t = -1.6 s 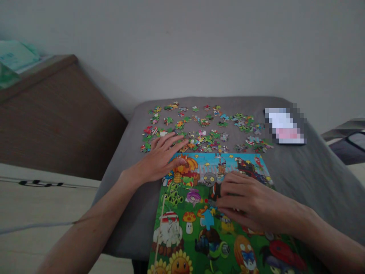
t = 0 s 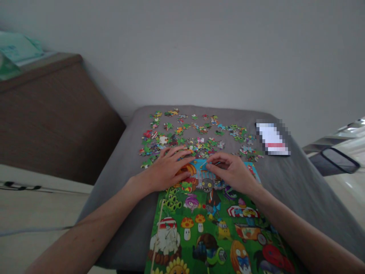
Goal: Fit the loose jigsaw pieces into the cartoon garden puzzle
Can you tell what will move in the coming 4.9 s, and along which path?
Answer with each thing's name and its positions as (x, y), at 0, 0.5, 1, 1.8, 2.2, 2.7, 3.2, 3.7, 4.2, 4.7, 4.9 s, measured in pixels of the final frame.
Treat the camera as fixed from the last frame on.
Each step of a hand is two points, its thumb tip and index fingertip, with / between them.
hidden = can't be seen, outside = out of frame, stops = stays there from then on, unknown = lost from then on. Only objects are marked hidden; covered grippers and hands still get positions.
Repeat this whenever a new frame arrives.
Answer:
sky-blue jigsaw piece: (200, 164) (197, 165) (202, 164) (199, 165) (200, 163) (208, 163) stops
left hand: (189, 174)/(196, 160) (189, 173)/(195, 158) (189, 173)/(196, 166) (189, 176)/(196, 165) (188, 174)/(195, 165) (204, 187)/(206, 164) (198, 186)/(206, 170) (200, 185)/(206, 171) (200, 189)/(205, 170) (200, 188)/(206, 170) (199, 185)/(206, 170)
right hand: (206, 166)/(206, 165) (202, 166)/(197, 163) (213, 161)/(204, 158) (210, 171)/(201, 167) (212, 171)/(201, 169) (236, 155)/(223, 147) (222, 264)/(197, 209) outside/(173, 254) outside/(198, 246) (233, 226)/(216, 196) (244, 157)/(233, 150)

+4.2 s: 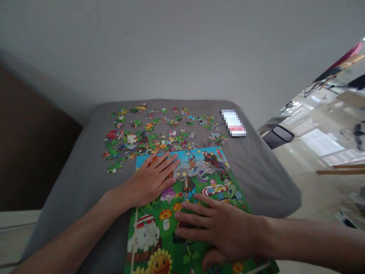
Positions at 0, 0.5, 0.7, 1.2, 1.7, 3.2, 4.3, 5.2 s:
left hand: (175, 181)/(179, 163) (174, 181)/(180, 163) (173, 178)/(180, 162) (167, 166)/(175, 160) (161, 158)/(169, 155) (140, 150)/(147, 143) (147, 150)/(154, 144) (147, 151)/(153, 145)
right hand: outside/(176, 234) (206, 206)/(190, 184) (210, 144)/(201, 139) (206, 143)/(201, 141) (199, 172)/(191, 156) (212, 148)/(205, 145) (208, 147)/(201, 147) (207, 147)/(200, 147)

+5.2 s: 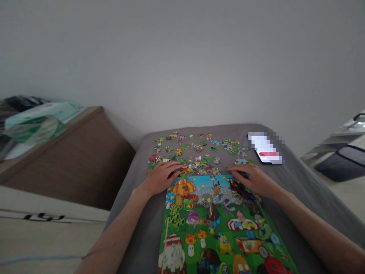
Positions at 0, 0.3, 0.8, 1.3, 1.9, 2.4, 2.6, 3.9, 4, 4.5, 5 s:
left hand: (179, 172)/(184, 167) (180, 172)/(184, 167) (178, 173)/(183, 166) (179, 174)/(185, 166) (180, 173)/(186, 166) (180, 173)/(186, 167) (180, 172)/(185, 166) (178, 169)/(183, 164) (179, 170)/(183, 165) (177, 172)/(181, 164) (159, 158)/(163, 152)
right hand: (233, 173)/(226, 173) (233, 173)/(226, 173) (234, 171)/(227, 171) (237, 172)/(229, 171) (240, 169)/(232, 167) (242, 169)/(234, 167) (240, 169)/(232, 168) (240, 169)/(233, 168) (239, 169)/(232, 169) (236, 170)/(229, 171) (239, 170)/(232, 170)

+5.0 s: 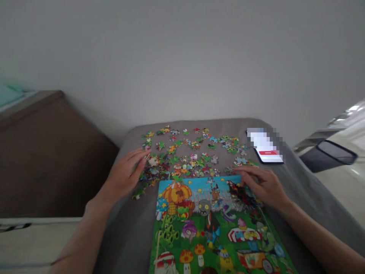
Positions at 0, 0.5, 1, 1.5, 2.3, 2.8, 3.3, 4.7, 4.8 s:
cream-white jigsaw piece: (153, 161) (153, 161) (154, 164) (155, 159) (153, 145) (153, 145) (155, 143) stops
green jigsaw piece: hidden hidden hidden hidden hidden hidden (150, 156) (209, 198) (209, 199)
left hand: (146, 160)/(151, 151) (138, 170)/(147, 162) (158, 170)/(160, 161) (149, 155)/(152, 151) (151, 140)/(151, 140) (153, 144)/(152, 143) (154, 159)/(152, 154) (209, 204)/(207, 207) (210, 207)/(208, 209)
right hand: (241, 173)/(232, 171) (245, 169)/(240, 166) (237, 176)/(230, 174) (236, 177)/(228, 174) (220, 175)/(212, 173) (222, 177)/(214, 175) (221, 176)/(213, 175) (212, 206)/(201, 194) (212, 205)/(201, 194)

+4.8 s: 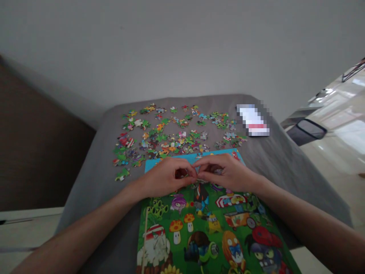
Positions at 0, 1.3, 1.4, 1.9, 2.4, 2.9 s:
green jigsaw piece: (196, 174) (192, 168) (192, 167) (201, 166) (198, 174) (145, 133)
left hand: (197, 181)/(195, 183) (190, 171)/(194, 161) (190, 169)/(192, 161) (192, 167)/(195, 165) (200, 179)/(195, 175) (149, 133)/(148, 131)
right hand: (199, 178)/(188, 170) (202, 172)/(194, 168) (202, 172)/(194, 168) (206, 165)/(197, 164) (200, 172)/(197, 173) (211, 155)/(203, 155)

